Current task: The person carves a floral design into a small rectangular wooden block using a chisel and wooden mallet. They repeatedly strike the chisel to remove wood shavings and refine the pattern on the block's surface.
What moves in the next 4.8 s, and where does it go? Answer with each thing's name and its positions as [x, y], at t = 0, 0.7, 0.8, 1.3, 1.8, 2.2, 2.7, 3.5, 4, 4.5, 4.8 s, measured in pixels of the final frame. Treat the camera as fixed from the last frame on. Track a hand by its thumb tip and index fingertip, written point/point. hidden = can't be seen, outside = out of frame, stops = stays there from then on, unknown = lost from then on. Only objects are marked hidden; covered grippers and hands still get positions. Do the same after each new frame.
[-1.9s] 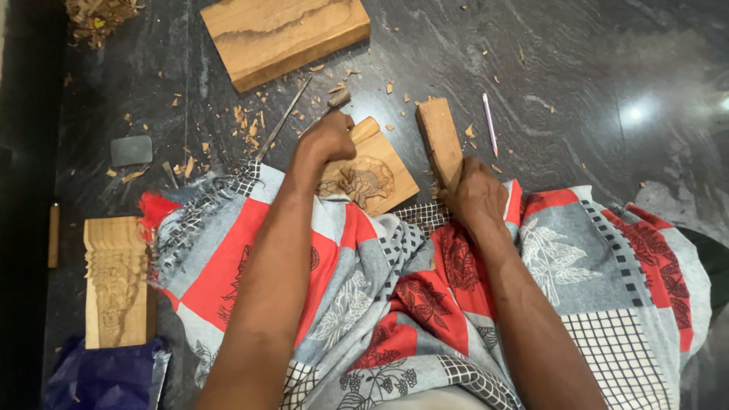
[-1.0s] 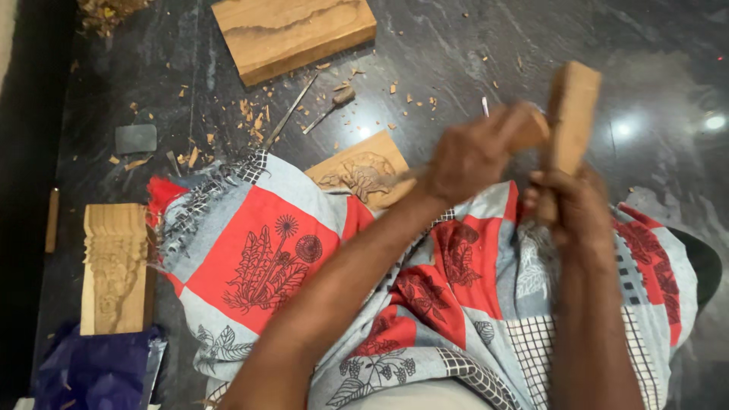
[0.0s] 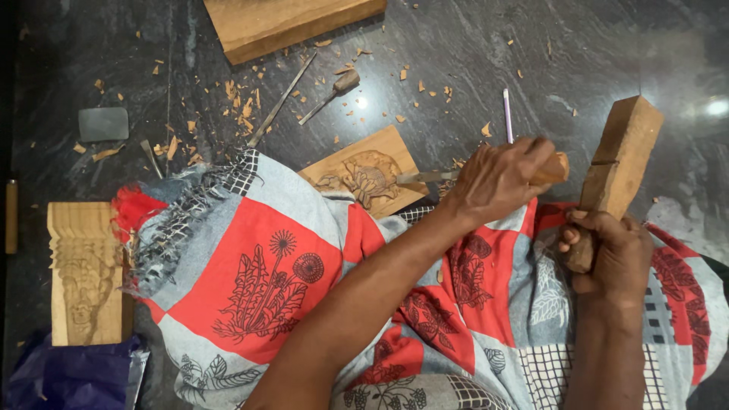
flat chisel with a thick wooden handle: [483, 173] [478, 160] [479, 160] [479, 163] [477, 161] [477, 160] [477, 160] [478, 155] [477, 153] stops
wooden block mallet: [614, 177] [665, 162] [663, 155] [644, 152] [619, 148] [627, 148] [588, 153] [592, 147] [621, 138] [601, 137] [638, 127]
left hand: [548, 187]/[543, 153] [537, 159]/[530, 135] [532, 159]/[530, 128] [529, 161]/[533, 132] [531, 159]/[533, 132] [532, 155]/[534, 131] [534, 147]/[536, 132] [529, 144]/[535, 124] [530, 139]/[532, 120] [536, 144]/[536, 112] [532, 143]/[531, 113]
right hand: [584, 215]/[582, 208] [590, 207]/[627, 193] [591, 207]/[632, 192] [568, 201]/[602, 182] [560, 203]/[582, 182] [559, 203]/[580, 180] [560, 203]/[580, 188] [559, 201]/[580, 180] [560, 196]/[587, 172] [566, 191]/[595, 167] [566, 188]/[601, 158]

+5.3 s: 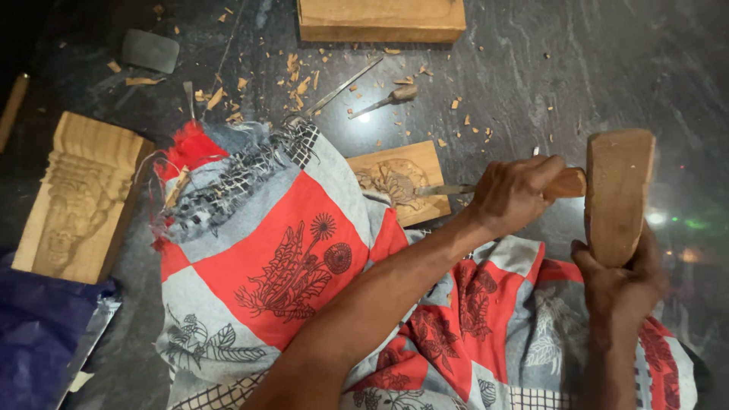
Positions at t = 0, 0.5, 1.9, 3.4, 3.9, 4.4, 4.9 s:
wooden block mallet: [617, 202] [614, 200] [673, 240] [630, 195] [650, 191] [627, 185] [665, 191]
left hand: [551, 190]/[557, 171] [551, 185]/[553, 168] [582, 196]/[575, 166] [561, 176]/[565, 158] [568, 170]/[565, 157] [561, 169]/[567, 154] [569, 176]/[578, 160]
right hand: [586, 236]/[626, 222] [591, 236]/[636, 217] [613, 252]/[633, 251] [581, 237]/[607, 219] [577, 230]/[600, 217] [597, 223]/[624, 214] [594, 228]/[626, 217]

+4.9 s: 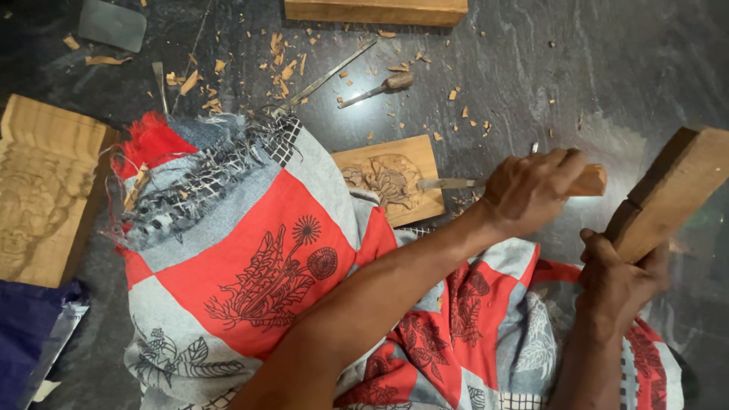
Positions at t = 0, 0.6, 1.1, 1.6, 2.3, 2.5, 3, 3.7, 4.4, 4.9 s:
flat chisel with a thick wooden handle: [511, 182] [509, 174] [511, 175] [503, 172] [511, 178] [511, 177] [512, 175] [510, 176] [505, 174] [507, 167]
wooden block mallet: [663, 199] [666, 201] [628, 179] [628, 180] [677, 198] [675, 203] [682, 202] [630, 185] [662, 184] [687, 180]
left hand: [568, 179]/[580, 163] [563, 179]/[576, 147] [568, 175]/[574, 151] [564, 164]/[569, 149] [569, 174]/[578, 158] [565, 173]/[576, 152] [566, 177]/[582, 151] [564, 173]/[576, 154] [563, 172]/[571, 153] [561, 168]/[565, 146]
right hand: [589, 233]/[621, 223] [592, 234]/[625, 222] [587, 223]/[628, 198] [585, 224]/[618, 204] [599, 232]/[637, 226] [601, 231]/[642, 225] [602, 231]/[638, 227] [583, 229]/[616, 214] [581, 227]/[619, 207] [611, 209]/[666, 185]

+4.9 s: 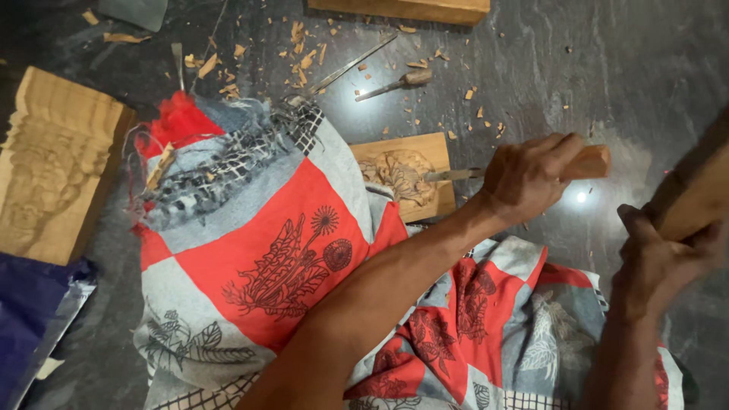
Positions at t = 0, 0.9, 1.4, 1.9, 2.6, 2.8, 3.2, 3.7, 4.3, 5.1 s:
flat chisel with a thick wooden handle: [517, 170] [509, 153] [448, 59] [471, 89] [468, 93] [470, 93] [487, 105] [488, 105] [476, 103] [500, 87]
wooden block mallet: [695, 188] [678, 174] [670, 211] [666, 212] [661, 210] [657, 211] [701, 160] [617, 97] [630, 100] [647, 134]
left hand: [571, 172]/[576, 150] [571, 137]/[580, 110] [507, 3]/[485, 14] [539, 35]/[518, 44] [539, 52]/[516, 54] [538, 66]/[521, 57] [547, 88]/[545, 64] [547, 88]/[543, 68] [538, 80]/[533, 57] [569, 55]/[548, 52]
right hand: [619, 214]/[674, 192] [608, 220]/[672, 191] [593, 234]/[624, 229] [591, 238]/[619, 228] [589, 236]/[617, 228] [586, 237]/[612, 231] [617, 195]/[683, 171] [600, 141]/[655, 95] [587, 128]/[631, 87] [590, 167]/[659, 127]

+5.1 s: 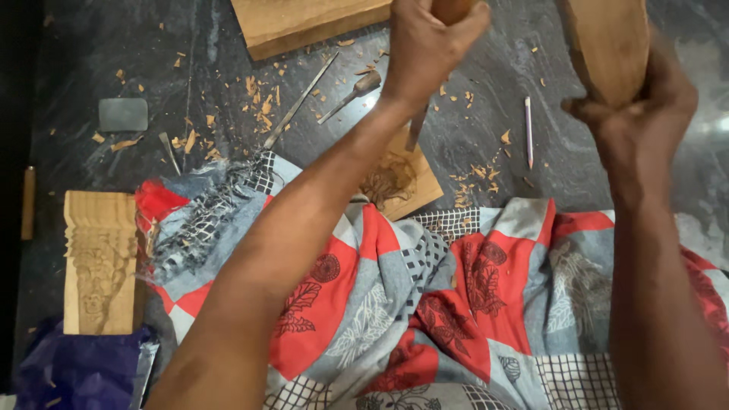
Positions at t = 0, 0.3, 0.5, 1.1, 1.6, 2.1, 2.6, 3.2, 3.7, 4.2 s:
flat chisel with a thick wooden handle: [431, 68] [422, 81] [421, 86] [434, 102] [440, 103] [320, 45] [333, 43] [326, 41] [349, 48] [377, 67]
wooden block mallet: [607, 48] [627, 79] [631, 83] [548, 39] [557, 36] [514, 171] [483, 168] stops
left hand: [479, 14]/[461, 18] [469, 36]/[457, 16] [468, 40]/[457, 22] [483, 68]/[475, 46] [491, 73]/[481, 41] outside outside outside outside outside/[384, 19]
right hand: [563, 103]/[615, 37] [578, 148]/[637, 93] [578, 150]/[641, 94] [559, 91]/[592, 26] [575, 84]/[618, 17] [496, 208]/[505, 206] [471, 205]/[481, 199] [467, 208]/[479, 196] stops

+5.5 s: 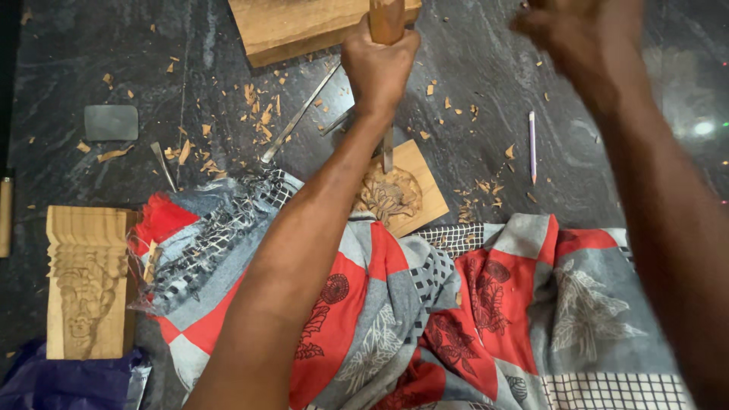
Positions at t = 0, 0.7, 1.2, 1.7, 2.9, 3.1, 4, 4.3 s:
left hand: [408, 30]/[396, 30] [404, 31]/[395, 43] [412, 40]/[403, 50] [420, 40]/[410, 55] [392, 16]/[387, 39] [393, 20]/[388, 43] [412, 37]/[403, 56] [411, 35]/[399, 54]
right hand: [530, 30]/outside [537, 29]/outside [543, 35]/outside [545, 38]/outside [553, 45]/outside [551, 46]/[578, 0] [527, 42]/outside [516, 45]/outside

